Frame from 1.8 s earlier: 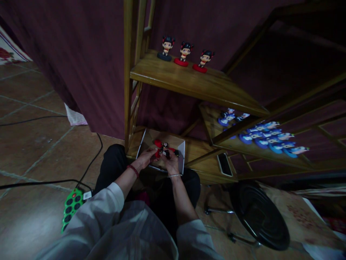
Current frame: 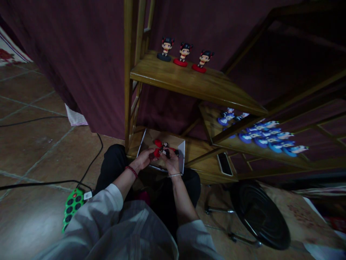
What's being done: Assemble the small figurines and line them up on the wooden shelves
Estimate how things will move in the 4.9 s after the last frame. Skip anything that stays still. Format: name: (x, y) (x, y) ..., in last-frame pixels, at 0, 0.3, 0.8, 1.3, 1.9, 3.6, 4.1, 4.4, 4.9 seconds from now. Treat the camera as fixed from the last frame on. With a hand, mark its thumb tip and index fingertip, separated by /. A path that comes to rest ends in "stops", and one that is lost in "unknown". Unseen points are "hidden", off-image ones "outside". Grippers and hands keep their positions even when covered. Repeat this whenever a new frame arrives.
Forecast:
black-haired figurine in red: (166, 153) (166, 153) (166, 153) (166, 153) (166, 154) (159, 154) stops
right hand: (162, 153)/(163, 149) (162, 153)/(163, 149) (162, 153)/(163, 149) (161, 154)/(163, 150) (161, 154)/(162, 150) (160, 156)/(157, 153) stops

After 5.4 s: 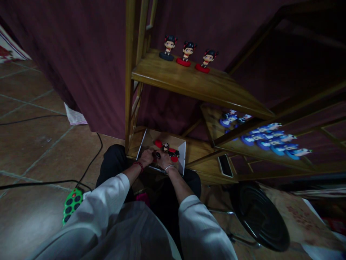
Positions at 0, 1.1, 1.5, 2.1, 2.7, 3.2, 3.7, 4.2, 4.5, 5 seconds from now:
black-haired figurine in red: (157, 155) (156, 155) (155, 155) (157, 156) (157, 155) (158, 152) (164, 146) (170, 143) (175, 142) (186, 136)
round red figurine base: hidden hidden hidden hidden hidden hidden (159, 148) (165, 147) (172, 146) (181, 142)
left hand: (152, 157)/(156, 155) (152, 156)/(154, 156) (152, 156)/(154, 155) (153, 156)/(153, 156) (152, 156)/(153, 156) (154, 155)/(155, 154) (159, 152)/(163, 149) (165, 151)/(169, 147) (169, 149)/(173, 144) (178, 146)/(179, 137)
right hand: (158, 158)/(155, 155) (156, 158)/(154, 154) (156, 158)/(154, 154) (159, 161)/(158, 154) (159, 161)/(158, 153) (161, 157)/(158, 155) (163, 154)/(163, 149) (167, 153)/(169, 146) (171, 152)/(173, 143) (181, 150)/(183, 140)

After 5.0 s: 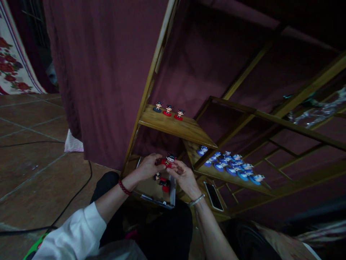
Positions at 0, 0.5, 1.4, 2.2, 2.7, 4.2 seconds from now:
black-haired figurine in red: (170, 160) (174, 155) (182, 137) (193, 121) (194, 119) (193, 117)
round red figurine base: (167, 164) (171, 160) (178, 143) (188, 126) (191, 126) (190, 122)
left hand: (165, 167)/(166, 161) (170, 163)/(170, 156) (176, 147)/(178, 140) (186, 129)/(186, 126) (185, 123)/(188, 125) (197, 135)/(193, 135)
right hand: (167, 169)/(168, 163) (171, 167)/(173, 159) (179, 150)/(179, 142) (188, 131)/(189, 126) (189, 128)/(192, 126) (192, 125)/(193, 124)

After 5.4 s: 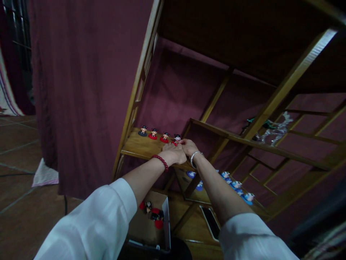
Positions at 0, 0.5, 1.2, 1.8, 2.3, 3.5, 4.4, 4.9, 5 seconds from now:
right hand: (178, 147)/(177, 144) (178, 147)/(177, 145) (178, 146)/(177, 144) (179, 146)/(178, 145) (179, 146)/(177, 145) (180, 149)/(179, 145) (190, 162)/(183, 156) (191, 173)/(181, 166) (188, 176)/(179, 169)

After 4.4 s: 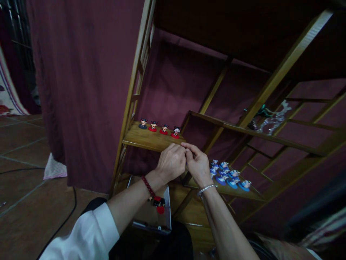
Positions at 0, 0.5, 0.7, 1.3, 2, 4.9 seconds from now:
left hand: (184, 154)/(186, 156) (182, 164)/(185, 165) (180, 168)/(183, 168) (161, 185)/(163, 185) (145, 211)/(146, 210) (136, 206)/(138, 201)
right hand: (187, 150)/(181, 145) (187, 159)/(179, 153) (185, 162)/(177, 156) (165, 181)/(160, 176) (155, 205)/(151, 201) (139, 210)/(139, 207)

